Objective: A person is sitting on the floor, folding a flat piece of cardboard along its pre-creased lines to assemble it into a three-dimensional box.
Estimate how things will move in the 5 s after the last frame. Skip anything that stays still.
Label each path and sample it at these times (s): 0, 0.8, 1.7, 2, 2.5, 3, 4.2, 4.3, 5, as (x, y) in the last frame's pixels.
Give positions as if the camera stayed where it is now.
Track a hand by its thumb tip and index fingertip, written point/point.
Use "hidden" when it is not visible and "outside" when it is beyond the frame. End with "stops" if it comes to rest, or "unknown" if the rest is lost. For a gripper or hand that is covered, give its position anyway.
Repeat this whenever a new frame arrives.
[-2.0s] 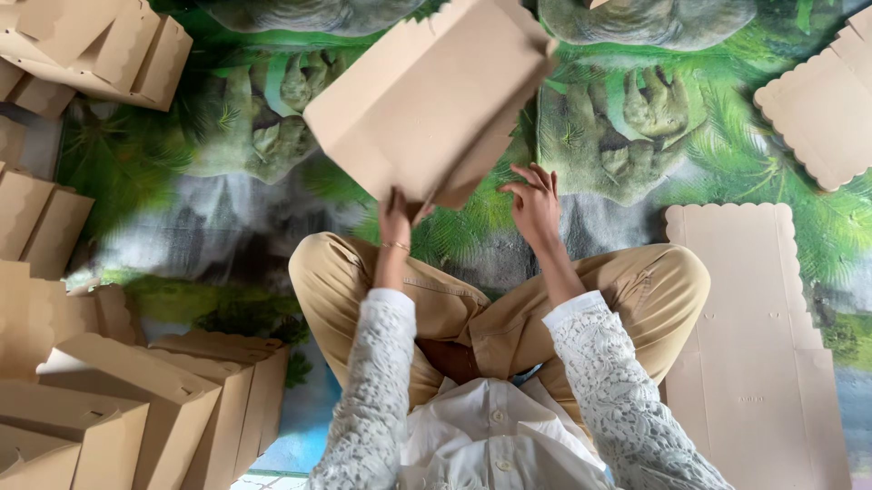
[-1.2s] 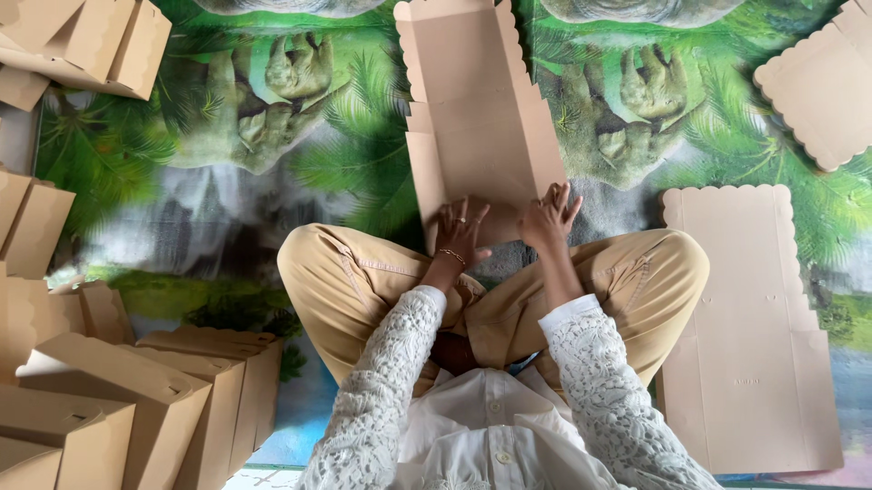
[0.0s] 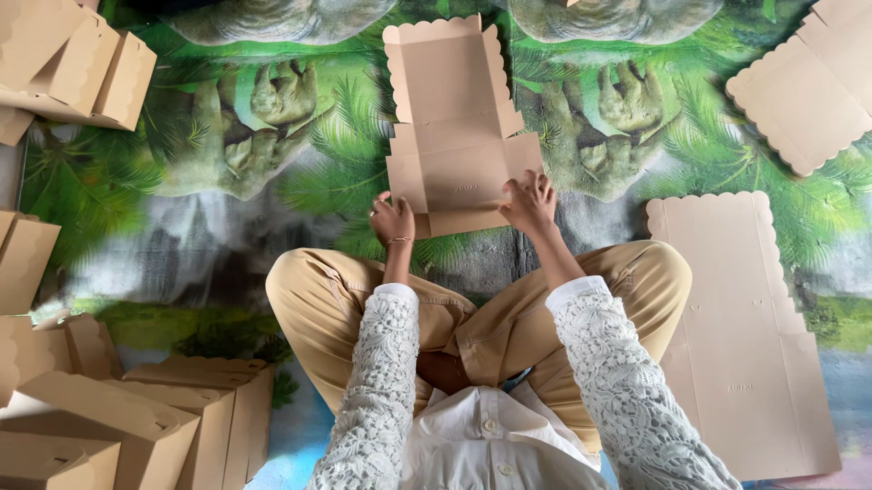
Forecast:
left hand: (401, 200)/(388, 196) (418, 210)/(377, 224) (426, 226)/(417, 216) (427, 221)/(416, 219) (425, 222)/(421, 222) (426, 219)/(423, 219) (419, 222)/(413, 231) (426, 224)/(421, 234) (436, 223)/(432, 227)
right hand: (503, 209)/(507, 193) (534, 204)/(569, 202) (423, 269)/(430, 232) (448, 248)/(433, 229) (448, 249)/(435, 234) (435, 255)/(426, 230) (430, 251)/(431, 244) (434, 243)/(429, 240) (446, 253)/(443, 225)

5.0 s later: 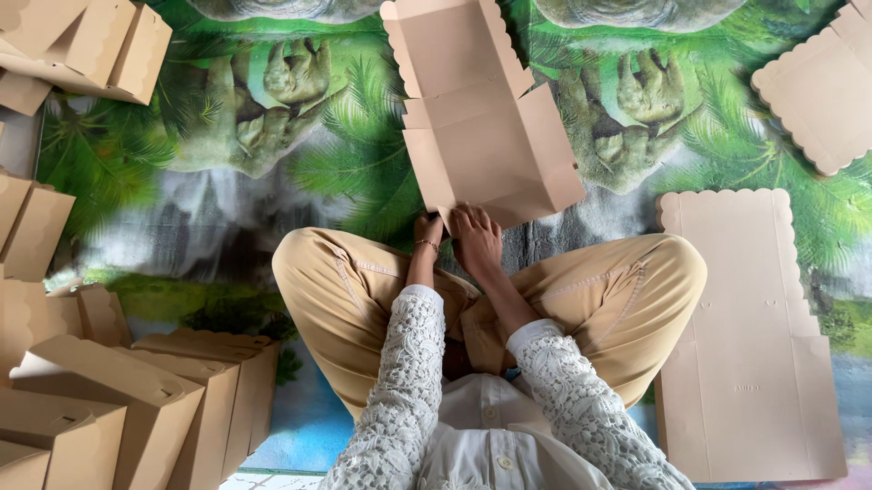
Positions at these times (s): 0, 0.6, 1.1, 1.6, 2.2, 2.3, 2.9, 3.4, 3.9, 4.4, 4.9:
left hand: (447, 209)/(443, 213) (443, 204)/(446, 215) (434, 203)/(440, 211) (441, 211)/(442, 214) (442, 213)/(449, 217) (442, 215)/(443, 223) (436, 217)/(442, 217) (438, 218)/(439, 217) (439, 214)/(439, 215) (462, 209)/(455, 219) (455, 194)/(449, 171)
right hand: (456, 238)/(454, 210) (462, 229)/(458, 217) (458, 233)/(451, 215) (452, 249)/(449, 214) (467, 208)/(469, 201) (452, 212)/(460, 209) (460, 202)/(466, 200) (458, 203)/(466, 209) (467, 203)/(470, 217) (461, 202)/(466, 205) (471, 200)/(466, 197)

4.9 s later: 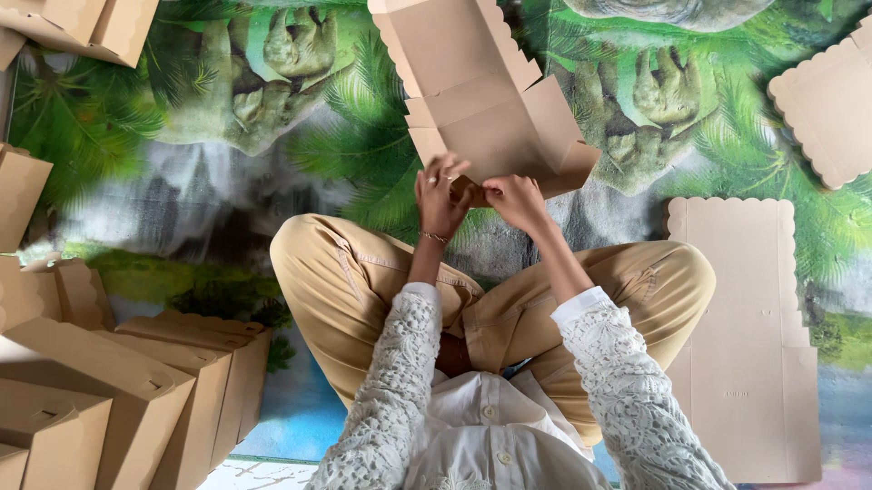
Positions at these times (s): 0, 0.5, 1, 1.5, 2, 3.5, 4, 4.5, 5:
left hand: (470, 186)/(466, 162) (473, 196)/(470, 196) (473, 200)/(473, 190) (468, 185)/(441, 163) (445, 194)/(449, 206) (468, 198)/(464, 207) stops
right hand: (486, 194)/(481, 189) (497, 180)/(494, 183) (494, 188)/(491, 190) (494, 187)/(496, 191) (478, 190)/(480, 194) (478, 191)/(475, 188) (480, 195)/(473, 194) stops

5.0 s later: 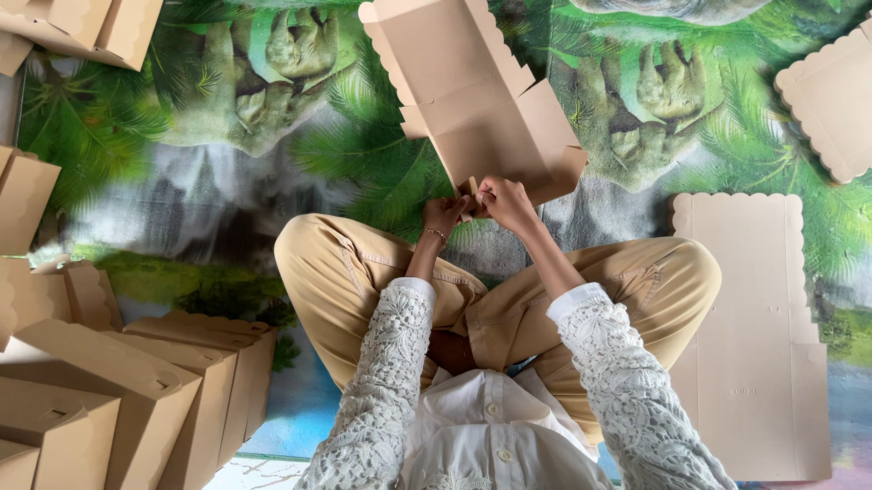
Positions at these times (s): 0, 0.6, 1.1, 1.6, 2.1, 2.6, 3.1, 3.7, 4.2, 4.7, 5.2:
left hand: (468, 201)/(465, 212) (466, 199)/(454, 213) (458, 202)/(457, 209) (458, 204)/(459, 209) (459, 204)/(459, 210) (459, 199)/(459, 210) (457, 205)/(457, 210) (454, 205)/(448, 215) (459, 205)/(453, 214) (457, 208)/(450, 220) (442, 210)/(444, 216)
right hand: (482, 197)/(478, 194) (476, 199)/(472, 193) (477, 198)/(471, 201) (480, 202)/(475, 199) (471, 208)/(469, 203) (474, 209)/(469, 206) (476, 216)/(466, 208) (467, 214)/(460, 202) (468, 213)/(460, 199) (461, 217)/(455, 206) (463, 224)/(458, 213)

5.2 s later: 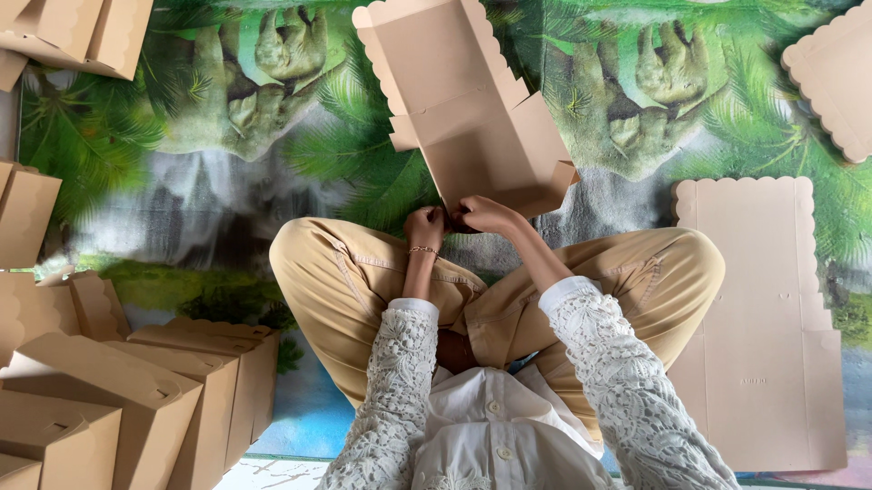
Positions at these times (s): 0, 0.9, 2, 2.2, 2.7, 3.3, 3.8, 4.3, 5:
brown scalloped cardboard box blank: (459, 113) (463, 115) (464, 107) (462, 108) (457, 102) (453, 100) (453, 98) (449, 93) (447, 104)
left hand: (441, 209)/(443, 215) (455, 218)/(449, 222) (429, 215)/(427, 220) (434, 211)/(424, 213) (501, 205)/(494, 207) (506, 196)/(487, 209) (498, 183)/(481, 193) (469, 194)/(461, 201) (465, 183)/(457, 187)
right hand: (460, 224)/(455, 212) (467, 225)/(459, 216) (569, 152)/(569, 148) (560, 189)/(570, 183) (532, 203)/(533, 194) (513, 200)/(517, 199) (492, 198)/(497, 204) (474, 197)/(518, 166) (469, 194)/(485, 182)

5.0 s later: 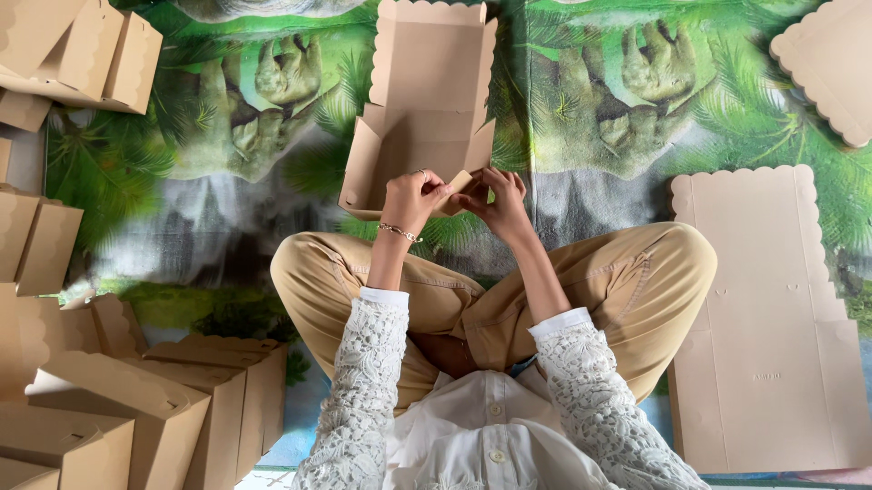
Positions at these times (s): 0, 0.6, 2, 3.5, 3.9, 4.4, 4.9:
right hand: (455, 198)/(471, 186) (455, 207)/(462, 211) (460, 207)/(458, 206) (456, 209)/(461, 208) (457, 208)/(461, 210) (458, 210)/(460, 211) (485, 204)/(502, 177)

